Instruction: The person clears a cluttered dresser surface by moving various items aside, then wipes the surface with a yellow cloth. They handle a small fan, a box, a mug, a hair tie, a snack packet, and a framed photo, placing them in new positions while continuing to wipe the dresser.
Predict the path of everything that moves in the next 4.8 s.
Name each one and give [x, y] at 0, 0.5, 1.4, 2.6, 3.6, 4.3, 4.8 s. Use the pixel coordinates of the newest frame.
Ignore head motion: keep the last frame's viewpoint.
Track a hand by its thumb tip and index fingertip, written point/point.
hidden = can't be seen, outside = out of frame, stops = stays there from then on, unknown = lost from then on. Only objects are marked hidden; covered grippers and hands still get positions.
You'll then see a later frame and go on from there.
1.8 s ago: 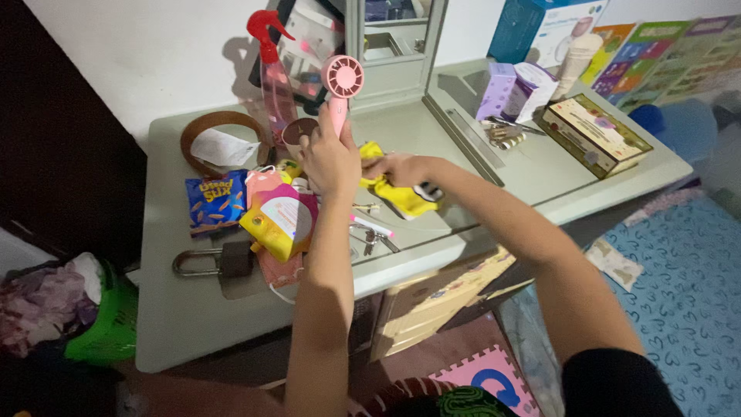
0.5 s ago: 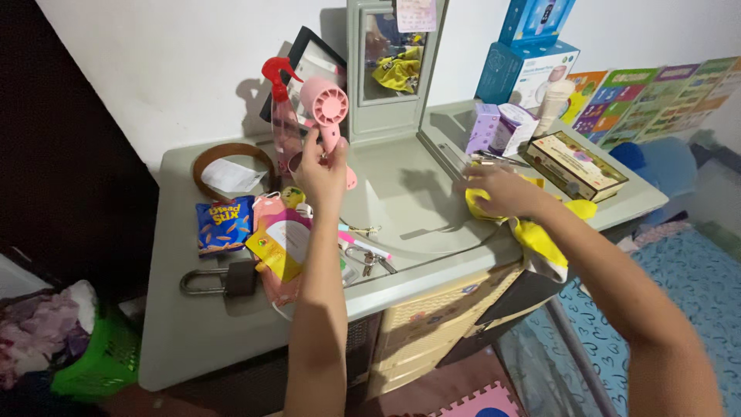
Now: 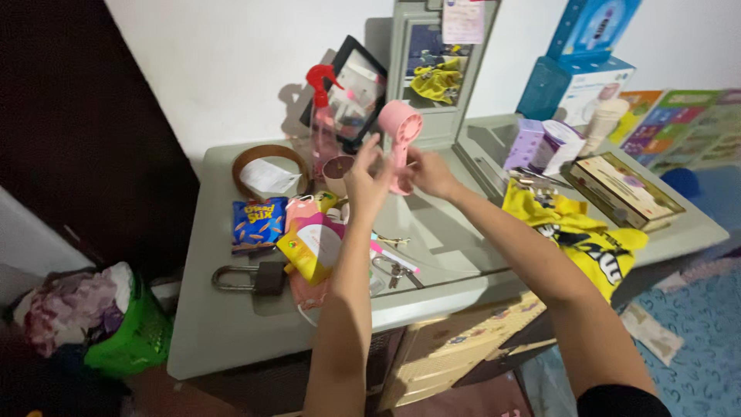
pink handheld fan: [401, 141] [381, 126] stops
white paper scrap: hidden hidden [417, 158] [414, 157] [441, 169] [344, 210] [265, 244]
left hand: [392, 155]/[376, 134] [320, 161]/[314, 146] [341, 162]/[333, 149] [379, 171]/[380, 162] [383, 165]/[383, 155] [256, 165]/[252, 157] [329, 166]/[330, 158]
right hand: [399, 172]/[397, 158] [375, 148]/[386, 145] [441, 153]/[439, 151] [411, 155]/[423, 150] [445, 168]/[441, 161] [295, 231]/[281, 206] [297, 230]/[287, 213]

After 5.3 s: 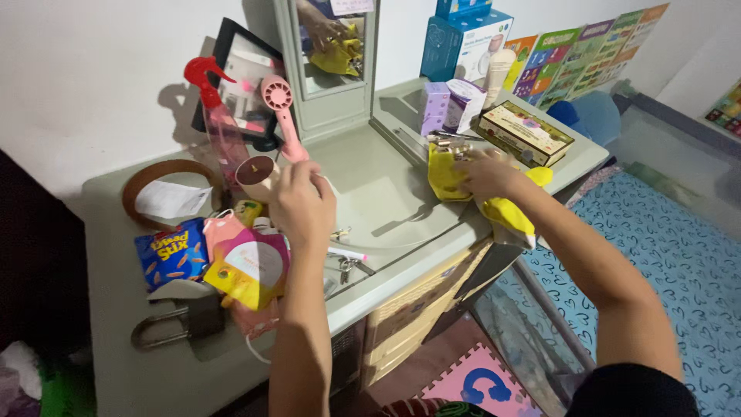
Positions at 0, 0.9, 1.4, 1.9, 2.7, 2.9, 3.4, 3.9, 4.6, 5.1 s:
yellow printed cloth: [489, 195] [535, 164] [525, 167] [536, 155] [475, 121] [491, 130] [535, 133] stops
small lavender box: [433, 109] [433, 109] [433, 109] [435, 100] [433, 119] [432, 124] [370, 134] [376, 126] [384, 117] [379, 114]
purple and white box: [463, 105] [463, 105] [463, 105] [463, 105] [463, 105] [463, 105] [463, 105] [449, 100] [412, 85] [421, 81]
left hand: [315, 176]/[315, 169] [359, 177]/[361, 173] [436, 112]/[413, 74] [442, 107]/[421, 82] [447, 136]/[435, 125] [431, 127]/[434, 122] [369, 126]/[337, 125] [389, 122]/[352, 112] [398, 119]/[363, 101] [393, 115]/[356, 100]
right hand: [455, 189]/[444, 170] [513, 170]/[502, 155] [491, 193]/[488, 175] [510, 155]/[512, 143] [464, 143]/[465, 126] [494, 152]/[491, 130] [483, 141]/[486, 127] [438, 100]/[448, 78] [391, 86]/[417, 74] [422, 164]/[424, 163]

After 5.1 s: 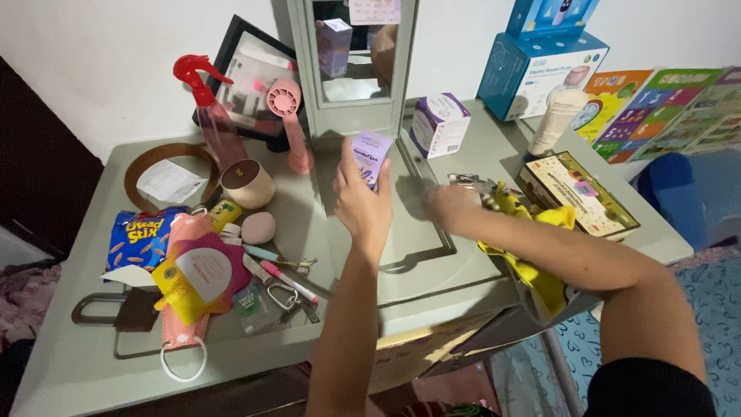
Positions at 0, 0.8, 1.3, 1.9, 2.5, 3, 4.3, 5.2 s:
small lavender box: [369, 159] [360, 160] [365, 161] [359, 164] [339, 160] [337, 160] [371, 162] [364, 163]
small brass padlock with keys: [468, 187] [468, 187] [462, 188] [403, 170] [400, 151] [403, 164] stops
black pen: [484, 179] [484, 179] [484, 179] [484, 179] [484, 179] [484, 179] [474, 177] [408, 224]
left hand: [388, 162]/[345, 137] [382, 161]/[339, 139] [385, 166]/[343, 143] [378, 165]/[336, 147] [361, 161]/[314, 150] [357, 158]/[311, 148] [392, 168]/[351, 147] [386, 167]/[346, 147]
right hand: [438, 210]/[442, 209] [374, 211]/[375, 204] [470, 194]/[455, 183] [414, 201]/[408, 200] [410, 157]/[391, 136] [390, 204]/[377, 204] [486, 178]/[481, 173] [427, 185]/[423, 187]

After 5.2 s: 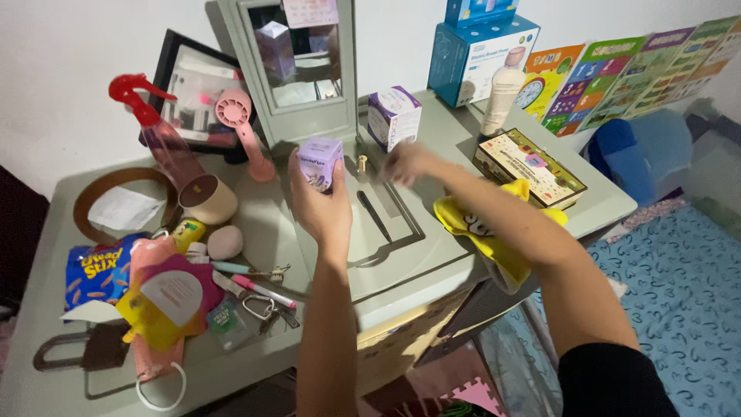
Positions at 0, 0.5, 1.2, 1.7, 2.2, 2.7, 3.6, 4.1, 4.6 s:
small lavender box: [318, 163] [329, 171] [325, 173] [317, 181] [313, 201] stops
bunch of pink face mask and yellow-magenta pouch: [167, 303] [167, 303] [167, 303] [167, 303] [167, 303] [161, 312] [103, 244] [109, 275] [146, 306]
thin white strip: hidden [414, 156] [354, 153] [318, 177] [361, 206] [386, 226] [378, 222] [383, 219] [403, 211]
left hand: [338, 164]/[296, 149] [345, 178]/[308, 159] [347, 186]/[292, 175] [345, 208]/[292, 171] [252, 218]/[243, 201] [217, 283]/[175, 262] [91, 238]/[73, 231] [94, 267]/[88, 260] [198, 246]/[153, 242]
right hand: [387, 178]/[384, 181] [416, 161]/[417, 156] [354, 156]/[361, 151] [328, 183]/[320, 168] [368, 206]/[358, 195] [382, 220]/[373, 204] [377, 210]/[366, 197] [380, 210]/[371, 196] [402, 195]/[397, 181]

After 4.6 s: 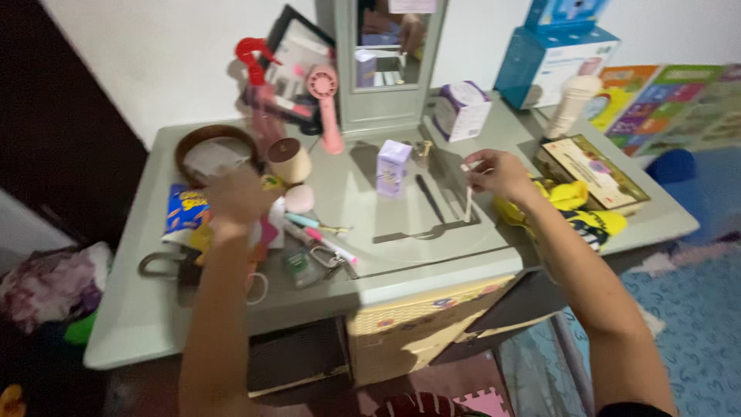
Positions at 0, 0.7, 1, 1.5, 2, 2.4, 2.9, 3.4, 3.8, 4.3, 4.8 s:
small lavender box: [393, 168] [402, 157] [400, 155] [446, 137] [475, 41] [445, 77] [441, 76] [441, 74] [441, 72] [443, 74] [451, 74]
thin white strip: [469, 192] hidden hidden hidden [450, 187] stops
left hand: [285, 191]/[250, 181] [411, 171]/[371, 138] [412, 169]/[387, 147] [452, 159]/[426, 128] [433, 153]/[428, 127] [419, 153]/[413, 131] [416, 153]/[410, 133] [411, 156]/[404, 137] [410, 155]/[406, 139] [413, 155]/[411, 141] [416, 157]/[413, 143]
right hand: [471, 177]/[468, 164] [437, 197]/[445, 196] [438, 196]/[444, 196] [441, 153]/[438, 117] [478, 57]/[486, 19] [453, 85]/[446, 67] [440, 83]/[438, 64] [440, 81]/[434, 58] [438, 82]/[433, 63] [441, 85]/[437, 68] [446, 85]/[451, 64]

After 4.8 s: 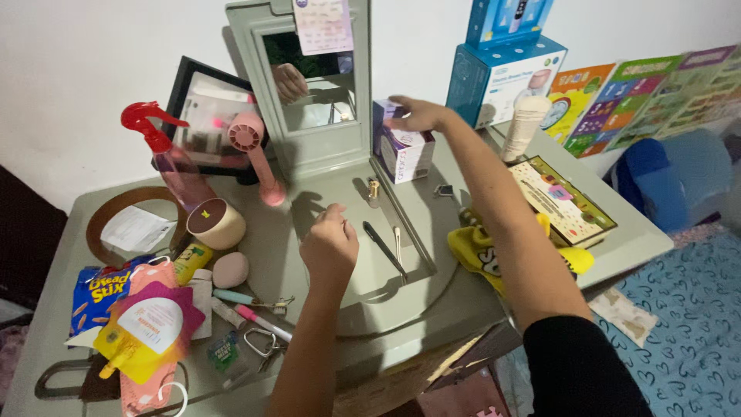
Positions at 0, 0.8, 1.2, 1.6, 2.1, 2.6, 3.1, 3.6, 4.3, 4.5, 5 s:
yellow printed cloth: [492, 253] [492, 253] [492, 253] [492, 253] [492, 253] [492, 253] [492, 253] [480, 294] [466, 269] [460, 279] [460, 279]
small black binder clip: [445, 190] [442, 188] [421, 178] [408, 262] stops
small gold metal trinket: [468, 217] [468, 217] [468, 217] [468, 217] [468, 217] [471, 213] [408, 238] [391, 239] stops
left hand: [347, 223]/[342, 207] [378, 235]/[363, 233] [394, 256]/[380, 246] [394, 252]/[386, 246] [400, 259]/[389, 244] [390, 250]/[385, 230] [374, 247]/[367, 229] [364, 246]/[365, 234] [321, 216]/[328, 205] [223, 220]/[222, 214] [150, 247]/[144, 233]
right hand: [384, 124]/[389, 97] [442, 188]/[434, 184] [429, 196]/[431, 193] [411, 240]/[409, 239] [460, 200]/[455, 192] [468, 217]/[472, 212] [393, 231]/[394, 206] [478, 276]/[466, 260] [470, 268]/[459, 261] [397, 254]/[372, 237] [216, 306]/[202, 265]

